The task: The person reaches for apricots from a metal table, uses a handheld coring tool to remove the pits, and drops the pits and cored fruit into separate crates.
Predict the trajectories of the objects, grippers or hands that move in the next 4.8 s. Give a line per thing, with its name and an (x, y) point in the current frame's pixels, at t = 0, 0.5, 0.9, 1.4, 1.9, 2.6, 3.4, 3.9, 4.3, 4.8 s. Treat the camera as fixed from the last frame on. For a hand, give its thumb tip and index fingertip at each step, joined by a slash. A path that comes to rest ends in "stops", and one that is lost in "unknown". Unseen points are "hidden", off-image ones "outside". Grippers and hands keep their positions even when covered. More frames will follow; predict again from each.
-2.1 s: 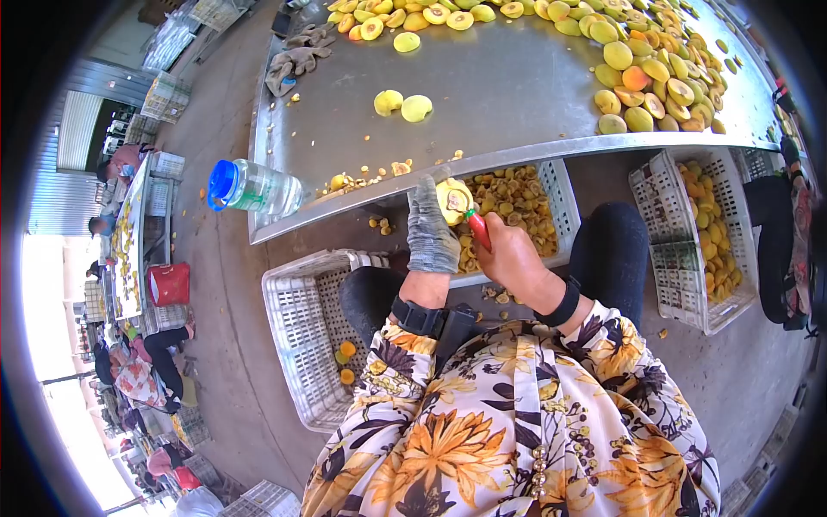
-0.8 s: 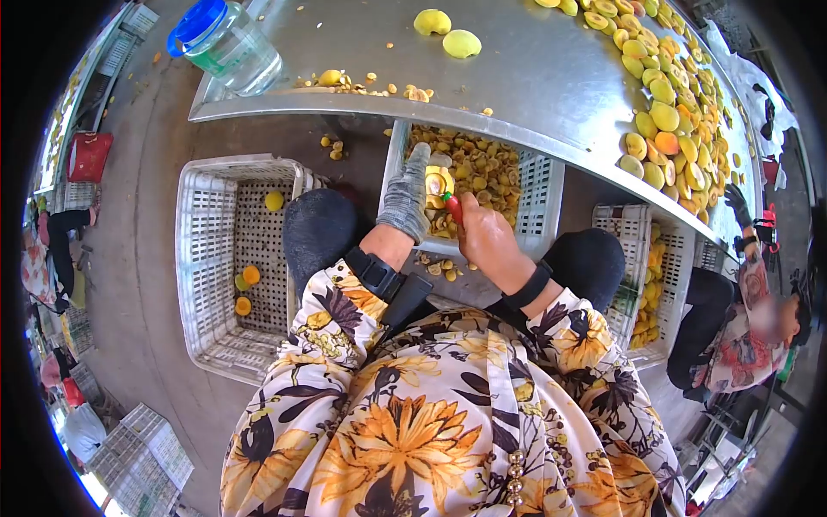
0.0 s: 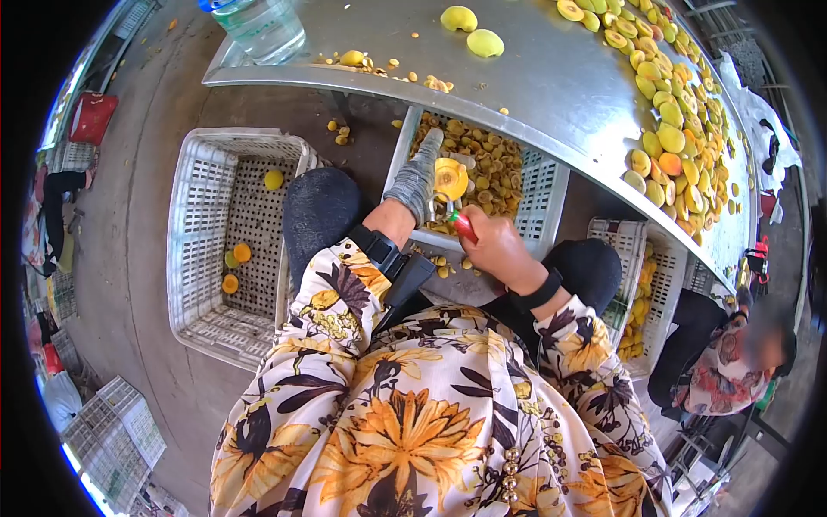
red-handled coring tool: (460, 224) (508, 171) (459, 192) (454, 203) (454, 209) (464, 222) (463, 223) (464, 210) (492, 211) (514, 219)
yellow apricot half: (448, 178) (471, 174) (428, 171) (450, 180) (448, 181) (451, 196) (455, 197) (456, 184) (400, 162) (325, 170)
left hand: (441, 128)/(469, 160) (455, 149)/(467, 141) (417, 132)/(435, 140) (448, 144)/(454, 146) (457, 147)/(462, 150) (469, 160)/(471, 169) (467, 158)/(473, 169) (450, 141)/(466, 160) (375, 115)/(400, 122) (441, 45)/(437, 16)
right hand: (464, 228)/(468, 210) (477, 177)/(481, 178) (443, 200)/(459, 198) (447, 218)/(458, 211) (451, 230)/(453, 220) (458, 255)/(455, 252) (457, 255)/(449, 252) (449, 237)/(444, 228) (479, 227)/(490, 224) (502, 238)/(517, 212)

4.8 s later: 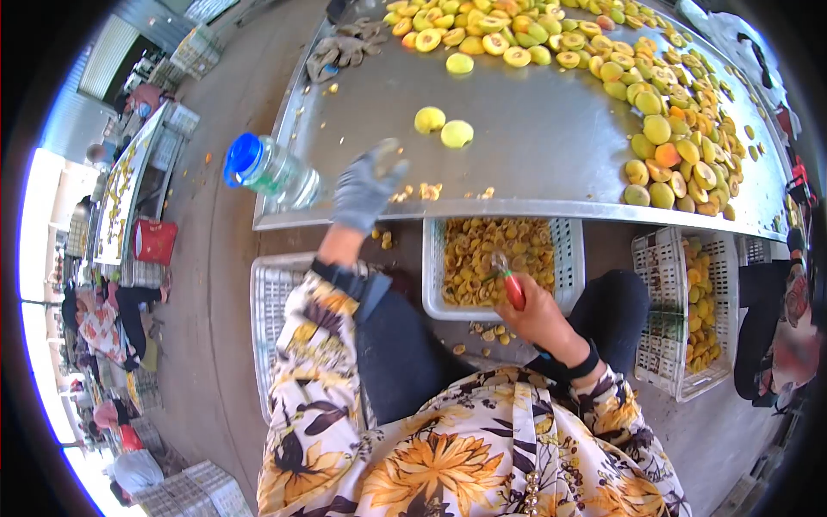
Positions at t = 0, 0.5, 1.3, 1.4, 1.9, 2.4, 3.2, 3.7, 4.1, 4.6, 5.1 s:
red-handled coring tool: (512, 286) (543, 260) (494, 284) (491, 289) (489, 296) (480, 292) (483, 282) (535, 262) (497, 248) (516, 275) (504, 288)
yellow apricot half: (364, 283) (318, 301) stops
yellow-green apricot half: (456, 133) (474, 152) (488, 253) (484, 258) (476, 273) (476, 263) hidden hidden hidden hidden hidden
yellow-green apricot half: (429, 120) (429, 120) (429, 120) (429, 120) (429, 120) (429, 120) (429, 120) (445, 116) (477, 220) (516, 243) (501, 257)
left hand: (404, 169)/(393, 144) (476, 141)/(477, 134) (483, 211)/(493, 222) (487, 215)/(495, 228) (488, 235)/(492, 241) (475, 217)/(485, 237) (333, 224)/(318, 206) (455, 120)/(448, 107) (463, 185)/(483, 189) (512, 216)/(515, 214) (493, 217)/(508, 226)
right hand: (503, 305)/(515, 279) (536, 272)/(544, 258) (492, 302)/(499, 290) (492, 305)/(496, 291) (494, 324)/(488, 313) (478, 324)/(467, 315) (483, 299)/(494, 285) (528, 282)/(536, 269) (495, 261)/(505, 251) (512, 291)/(521, 283) (504, 304)/(505, 291)

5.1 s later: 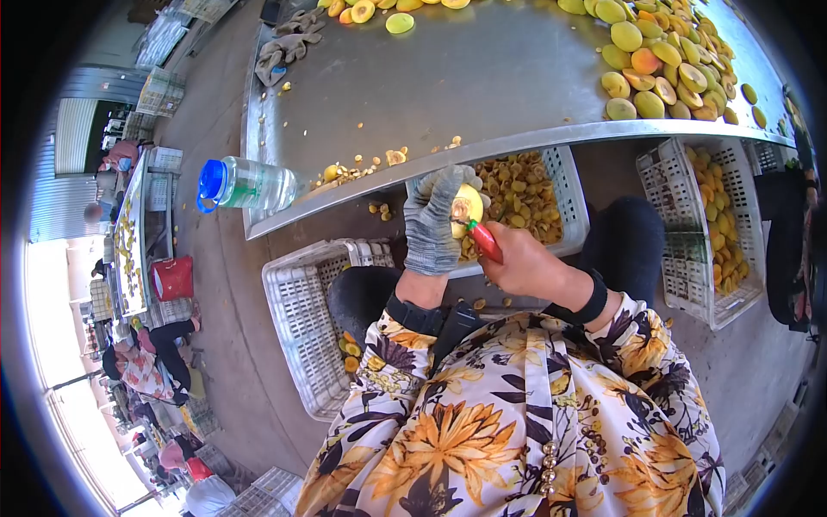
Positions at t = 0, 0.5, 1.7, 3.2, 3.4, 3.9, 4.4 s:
red-handled coring tool: (482, 238) (470, 232) (474, 265) hidden hidden hidden hidden
yellow-green apricot half: (399, 23) (399, 23) (399, 23) (399, 23) (399, 23) (399, 23) (473, 74)
bunch of apricot halves: hidden hidden hidden outside outside (460, 106) (436, 95)
left hand: (443, 168)/(466, 172) (425, 155)/(457, 172) (238, 290)/(229, 278) outside outside outside (450, 53)/(446, 43)
right hand: (486, 255)/(485, 241) (474, 270)/(465, 262) (485, 272)/(485, 260) (549, 162)/(546, 160) (555, 155)/(546, 153) (537, 178)/(528, 172) (541, 176)/(532, 169)

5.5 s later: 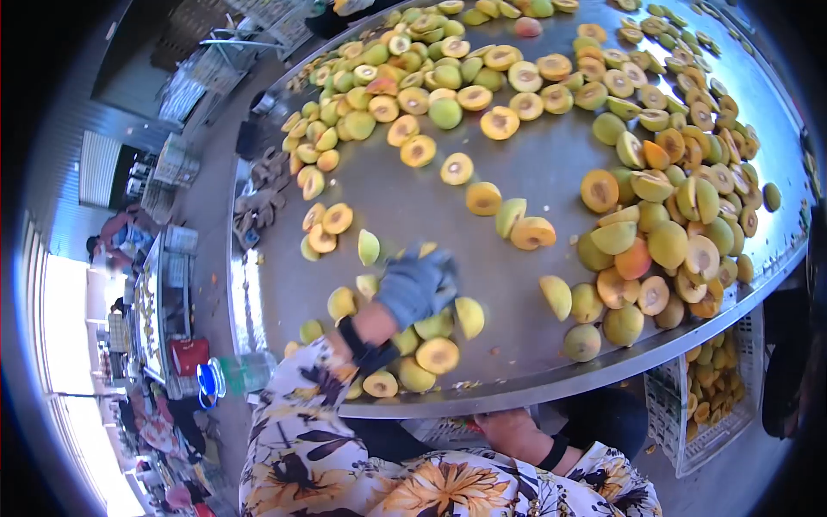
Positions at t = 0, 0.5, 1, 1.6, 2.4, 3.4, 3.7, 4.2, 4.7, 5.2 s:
red-handled coring tool: (470, 421) (471, 430) (470, 430) hidden hidden (461, 452) (422, 470) (378, 494) (400, 490) (421, 495)
yellow apricot half: hidden hidden hidden (379, 163) (379, 163) (347, 256) (303, 432) (374, 456) (379, 471) (397, 484)
round green apricot half: (468, 317) (517, 332) stops
orange apricot half: hidden hidden (494, 219) (489, 249) (500, 273) stops
bunch of apricot halves: (403, 339) (400, 338) (400, 338) (426, 298) (380, 323) stops
left hand: (450, 287)/(444, 271) (344, 189)/(325, 166) (412, 143)/(392, 117) (452, 197)/(447, 164) (512, 175)/(503, 146) (345, 254)/(356, 235) (259, 410)/(298, 403) (363, 454)/(356, 434) (352, 460)/(353, 430) (365, 472)/(380, 444)
right hand: (476, 424)/(478, 412) (468, 430)/(477, 423) (469, 429)/(473, 417) (494, 419)/(488, 409) (495, 425)/(485, 416) (469, 453)/(470, 447) (426, 480)/(428, 467) (362, 493)/(366, 484) (391, 495)/(396, 484) (414, 500)/(425, 495)

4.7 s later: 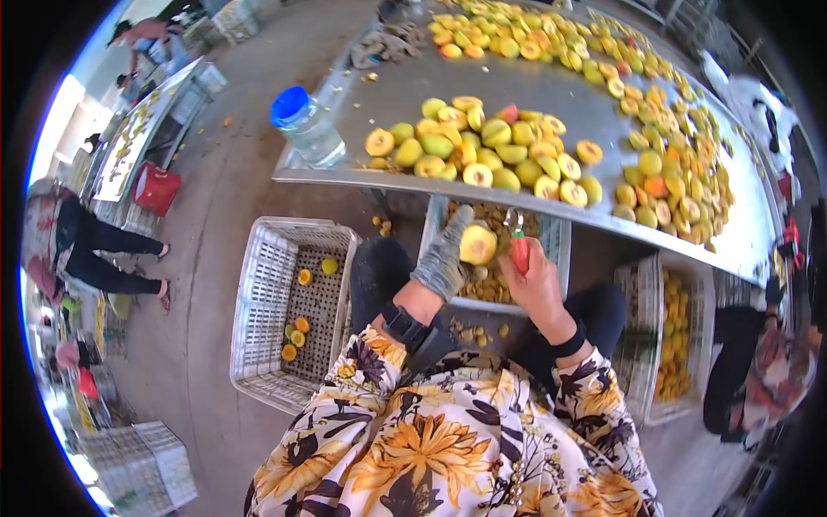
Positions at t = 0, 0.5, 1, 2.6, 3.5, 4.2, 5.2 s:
red-handled coring tool: (519, 247) (510, 285) (499, 292) (489, 290) (507, 272) (513, 224) (487, 258)
yellow apricot half: (477, 244) (505, 253) (506, 263) (493, 263) (353, 224) hidden (331, 268)
yellow apricot half: (429, 167) (429, 167) (429, 167) (429, 167) (429, 167) (435, 162) (490, 229)
left hand: (466, 212)/(457, 201) (489, 219)/(492, 212) (507, 229)/(512, 237) (502, 224)/(505, 245) (345, 185)/(351, 191) (434, 175)/(434, 154) (479, 216)/(482, 202)
right hand: (499, 260)/(517, 240) (497, 295)/(514, 286) (494, 306)/(504, 294) (483, 314)/(483, 308) (503, 270)/(508, 262) (500, 231)/(497, 225) (480, 270)/(491, 258)

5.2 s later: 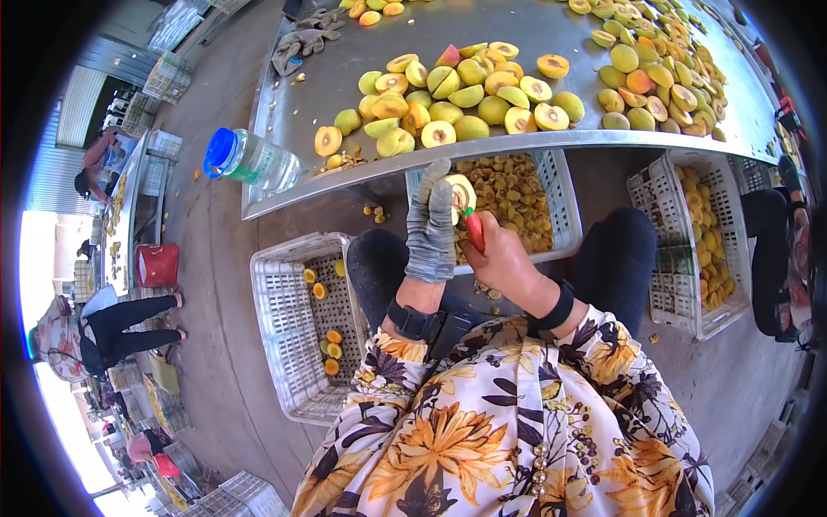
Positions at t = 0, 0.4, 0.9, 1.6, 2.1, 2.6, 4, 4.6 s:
red-handled coring tool: (472, 225) (473, 245) (474, 256) (467, 258) (457, 229) (503, 215) (460, 206) (479, 241)
yellow apricot half: (459, 196) (461, 218) (465, 227) (458, 232) (438, 197) (316, 248) (318, 321) (318, 321)
yellow apricot half: (328, 140) (328, 140) (328, 140) (328, 140) (328, 140) (328, 140) (434, 200) (471, 207)
left hand: (441, 186)/(444, 166) (453, 185)/(470, 186) (452, 195)/(458, 191) (454, 198)/(465, 203) (411, 163)/(439, 173) (297, 221)/(307, 223) (403, 183)/(433, 176) (453, 186)/(462, 176)
right hand: (468, 241)/(476, 223) (477, 260)/(479, 245) (475, 286)/(469, 281) (469, 295)/(462, 290) (458, 259)/(442, 251) (505, 219)/(508, 210) (444, 218)/(458, 191) (476, 258)/(485, 244)

